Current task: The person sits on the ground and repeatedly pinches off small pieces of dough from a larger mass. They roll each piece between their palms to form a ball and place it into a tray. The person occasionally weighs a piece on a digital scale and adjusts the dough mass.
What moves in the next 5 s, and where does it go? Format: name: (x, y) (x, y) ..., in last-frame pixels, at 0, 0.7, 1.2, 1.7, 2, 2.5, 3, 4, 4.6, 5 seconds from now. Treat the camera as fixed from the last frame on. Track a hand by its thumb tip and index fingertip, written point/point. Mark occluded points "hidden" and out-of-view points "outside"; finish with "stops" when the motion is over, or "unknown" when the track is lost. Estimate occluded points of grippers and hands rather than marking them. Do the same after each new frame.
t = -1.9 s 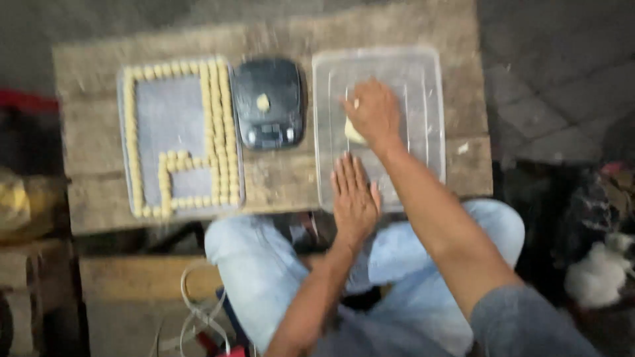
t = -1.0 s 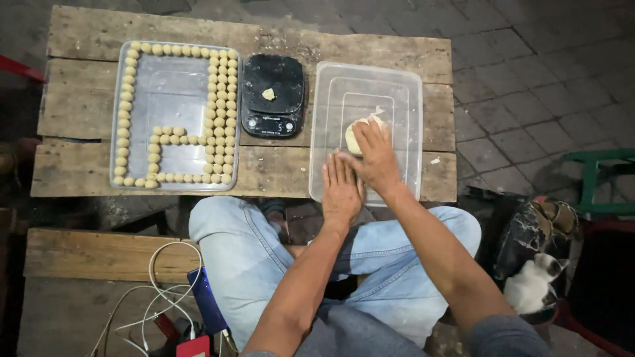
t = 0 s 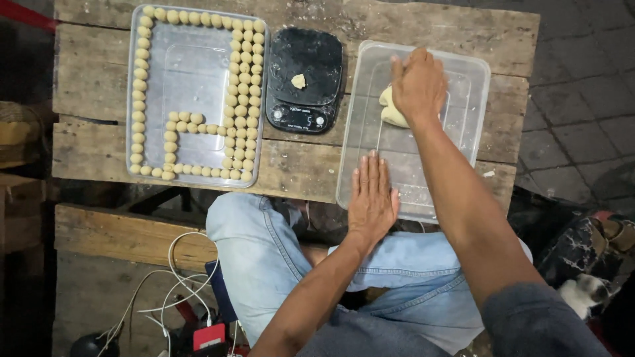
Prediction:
large dough lump: (395, 106) (393, 134) (406, 138) stops
small dough piece: (299, 81) (299, 81) (299, 81) (299, 81) (297, 80) (362, 217) (361, 230) (365, 222) (365, 215) (368, 220)
left hand: (397, 190)/(383, 160) (399, 191)/(383, 161) (380, 244)/(382, 234) (367, 211)/(365, 207) (316, 102)/(310, 81) (365, 215)/(365, 215) (367, 233)/(369, 224) (367, 229)/(370, 220) (367, 227)/(365, 210) (363, 229)/(363, 217)
right hand: (394, 60)/(405, 70) (391, 135)/(389, 125) (402, 228)/(404, 241) (413, 247)/(403, 250) (397, 269)/(389, 270) (394, 244)/(396, 232) (421, 153)/(436, 138) (434, 169)/(439, 164) (367, 218)/(373, 210) (377, 219)/(380, 211)

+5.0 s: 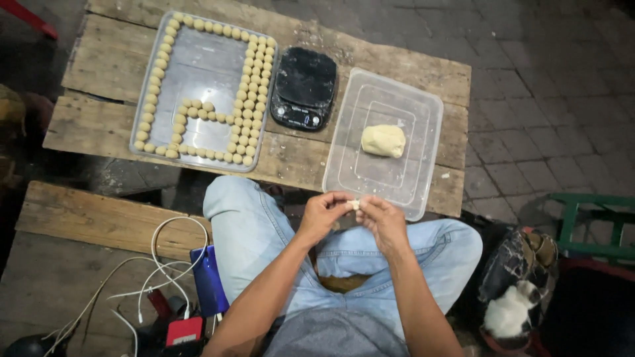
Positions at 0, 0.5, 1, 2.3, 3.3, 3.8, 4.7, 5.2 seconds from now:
small dough piece: (354, 204) (356, 211) (356, 221) (352, 230) hidden hidden (340, 239) (216, 119)
left hand: (353, 205)/(352, 196) (355, 211)/(357, 205) (355, 216)/(353, 214) (348, 224)/(353, 230) (334, 219)/(365, 208) (342, 223)/(360, 221) (339, 225)/(341, 222) (225, 122)/(220, 106)
right hand: (361, 204)/(363, 200) (355, 220)/(354, 208) (359, 223)/(358, 221) (354, 231)/(355, 225) (369, 223)/(381, 181) (341, 245)/(347, 205) (350, 214)/(367, 175) (322, 242)/(324, 225)

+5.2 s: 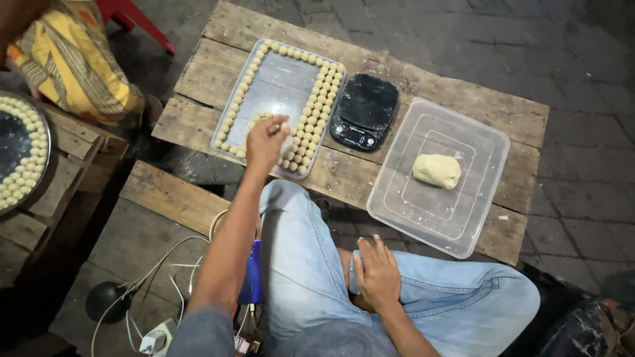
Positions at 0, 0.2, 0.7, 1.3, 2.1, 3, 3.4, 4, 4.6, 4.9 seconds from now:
small dough piece: (281, 128) (281, 113) (284, 129) (288, 127) (286, 119) stops
small dough piece: hidden hidden hidden hidden hidden (451, 177) (454, 185) (443, 205) (407, 221) (380, 146)
left hand: (288, 131)/(287, 117) (286, 117)/(286, 106) (278, 122)/(287, 118) (284, 123)/(288, 123) (391, 233)/(401, 206) (392, 233)/(408, 211) (390, 235)/(406, 212) (389, 231)/(406, 213) (407, 224)/(406, 214) (376, 154)/(374, 148)
right hand: (355, 257)/(360, 241) (356, 257)/(359, 243) (357, 258)/(359, 247) (353, 257)/(353, 249) (439, 202)/(456, 193) (444, 178)/(454, 177) (449, 187)/(452, 178) (438, 211)/(450, 189) (414, 224)/(419, 216) (408, 239)/(408, 231)

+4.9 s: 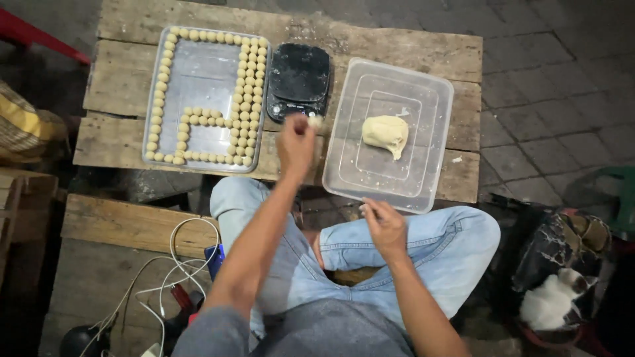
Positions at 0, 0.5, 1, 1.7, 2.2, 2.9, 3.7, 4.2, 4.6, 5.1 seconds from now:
small dough piece: (314, 121) (289, 74) (289, 74) (352, 194) (347, 211) (348, 210) (344, 210) (349, 211) (338, 211) (324, 232)
left hand: (314, 130)/(310, 124) (318, 155)/(314, 145) (321, 150)/(317, 139) (351, 190)/(350, 190) (346, 211)/(348, 205) (351, 210)/(352, 202) (352, 206)/(352, 211) (349, 209)/(352, 201) (340, 209)/(340, 206) (333, 206)/(345, 199)
right hand: (366, 208)/(364, 200) (362, 207)/(367, 196) (358, 202)/(361, 197) (352, 209)/(359, 191) (348, 212)/(351, 208) (354, 212)/(356, 206) (349, 214)/(351, 211) (355, 212)/(358, 205) (346, 215)/(347, 203) (327, 218)/(328, 202)

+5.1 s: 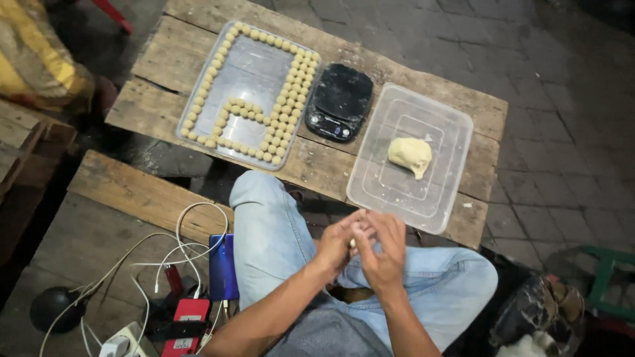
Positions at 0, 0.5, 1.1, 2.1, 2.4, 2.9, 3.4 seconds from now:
small dough piece: (353, 243) (354, 247) (355, 253) (348, 250) (332, 223) (264, 114) (267, 113)
left hand: (359, 221)/(368, 218) (341, 239)/(367, 236) (345, 230)/(370, 218) (341, 230)/(352, 218) (327, 216)/(333, 205) (269, 117)/(270, 106) (260, 119)/(269, 108)
right hand: (359, 231)/(363, 216) (349, 248)/(359, 205) (355, 227)/(371, 191) (359, 203)/(377, 172) (393, 186)/(385, 189) (352, 241)/(357, 253) (350, 240)/(355, 251)

